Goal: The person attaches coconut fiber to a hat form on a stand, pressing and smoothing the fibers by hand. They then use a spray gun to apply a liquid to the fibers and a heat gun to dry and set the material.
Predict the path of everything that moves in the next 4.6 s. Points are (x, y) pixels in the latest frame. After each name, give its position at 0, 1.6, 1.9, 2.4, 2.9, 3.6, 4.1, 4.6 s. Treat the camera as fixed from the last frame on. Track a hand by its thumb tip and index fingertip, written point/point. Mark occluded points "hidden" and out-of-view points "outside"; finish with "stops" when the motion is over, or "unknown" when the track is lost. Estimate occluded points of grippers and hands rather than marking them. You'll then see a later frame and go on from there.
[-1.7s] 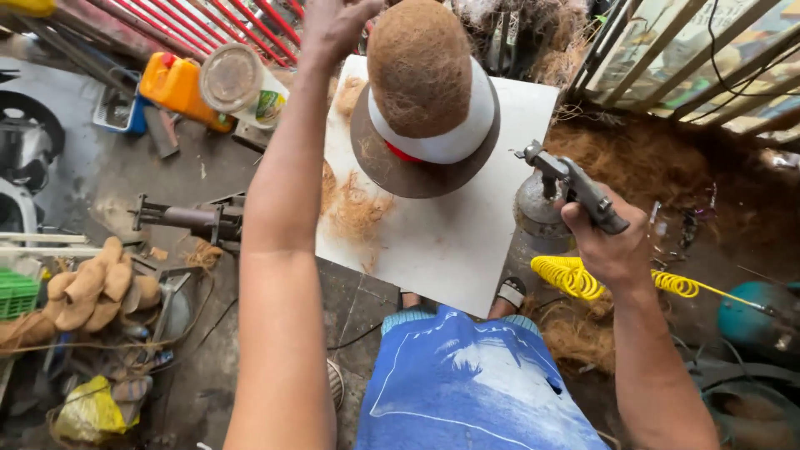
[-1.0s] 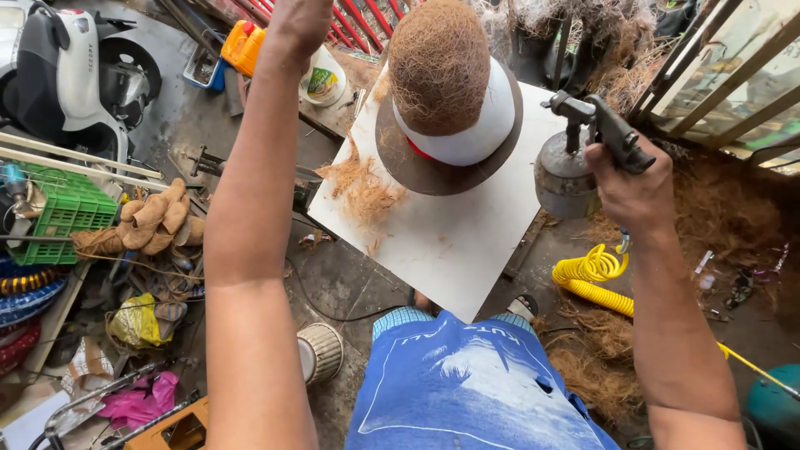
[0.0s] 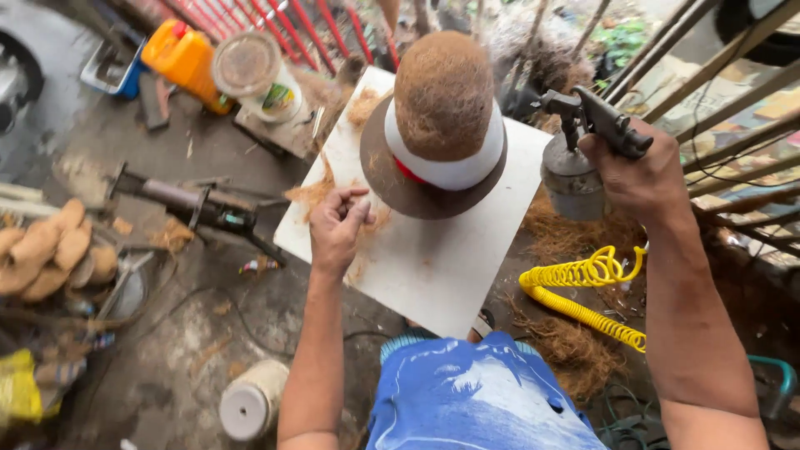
metal spray gun with canister: (580, 155) outside outside outside outside outside outside hidden
black hair dryer (heat gun): hidden hidden hidden hidden (751, 202) (457, 240) (504, 202) (368, 212)
left hand: (366, 199)/(369, 190) (563, 237)/(555, 228) (562, 229)/(558, 219) (519, 244)/(522, 234) (418, 267)/(424, 255) (339, 258)/(343, 245) (344, 224)/(354, 214) (350, 175)/(355, 161)
right hand: (585, 139)/(601, 155) outside outside unknown

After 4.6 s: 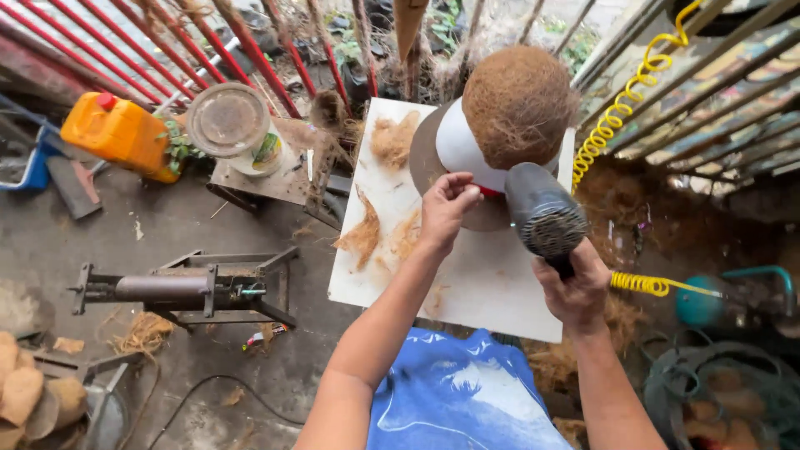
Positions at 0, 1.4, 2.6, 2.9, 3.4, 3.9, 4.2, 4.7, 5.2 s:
black hair dryer (heat gun): (546, 216) (510, 196) (595, 202) (540, 205) (568, 210) (592, 207) (545, 214) (612, 201) (655, 168)
left hand: (477, 190)/(469, 176) (428, 164)/(429, 158) (394, 176)/(409, 173) (414, 172)/(431, 168) (411, 166)/(427, 156) (434, 152)/(450, 140) (440, 140)/(456, 131) (450, 133)/(467, 125) (468, 131)/(487, 119)
right hand: (538, 255)/(554, 256) (495, 235)/(517, 227) (555, 241)/(564, 243) (516, 239)/(530, 246) (534, 244)/(541, 252) (549, 247)/(557, 247) (523, 251)/(531, 261) (571, 234)/(576, 220) (615, 207)/(614, 195)

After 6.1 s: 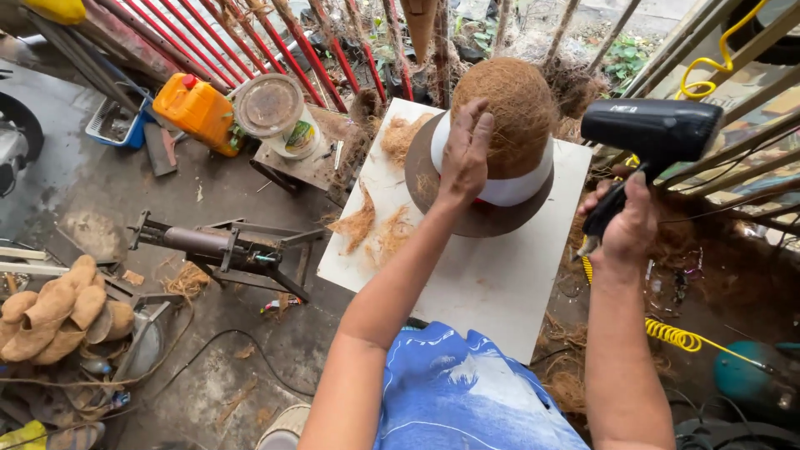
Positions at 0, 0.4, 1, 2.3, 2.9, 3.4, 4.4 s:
black hair dryer (heat gun): (649, 138) (673, 137) (656, 145) (673, 107) (610, 135) (489, 180) (432, 157)
left hand: (487, 117)/(488, 99) (510, 97)/(503, 76) (513, 100)/(504, 81) (515, 96)/(505, 85) (421, 114)/(426, 106) (405, 140)/(431, 139) (391, 121)/(431, 126)
right hand: (633, 176)/(613, 173) (658, 172)/(633, 170) (650, 171)/(626, 173) (666, 137)/(642, 146) (598, 180)/(588, 173) (488, 218)/(502, 219) (428, 196)/(444, 192)

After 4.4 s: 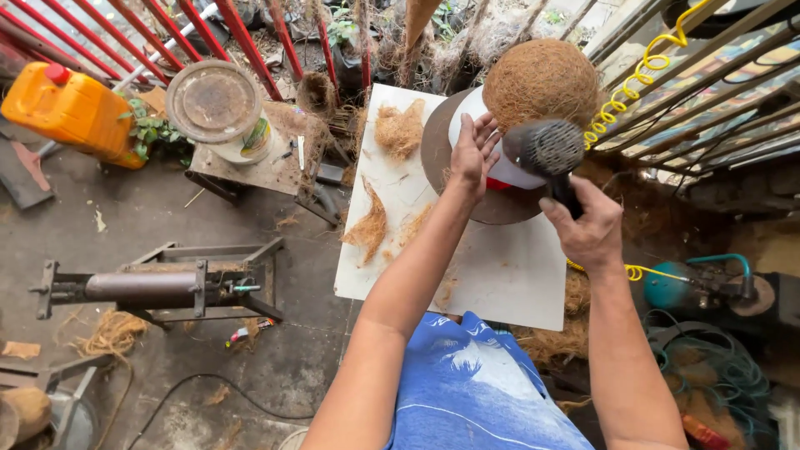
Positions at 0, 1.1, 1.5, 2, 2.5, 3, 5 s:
black hair dryer (heat gun): (545, 153) (686, 155) (737, 117) (708, 96) (710, 67) (737, 63) hidden
left hand: (461, 114)/(489, 115) (483, 99)/(491, 99) (595, 70)/(573, 30) (619, 49)/(585, 23) (615, 42)/(579, 26) (671, 31)/(647, 2) outside/(791, 22)
right hand: (548, 195)/(562, 188) (652, 197)/(643, 192) (727, 156)/(688, 151) (715, 123)/(682, 128) (721, 93)/(689, 102) (723, 103)/(711, 95) outside

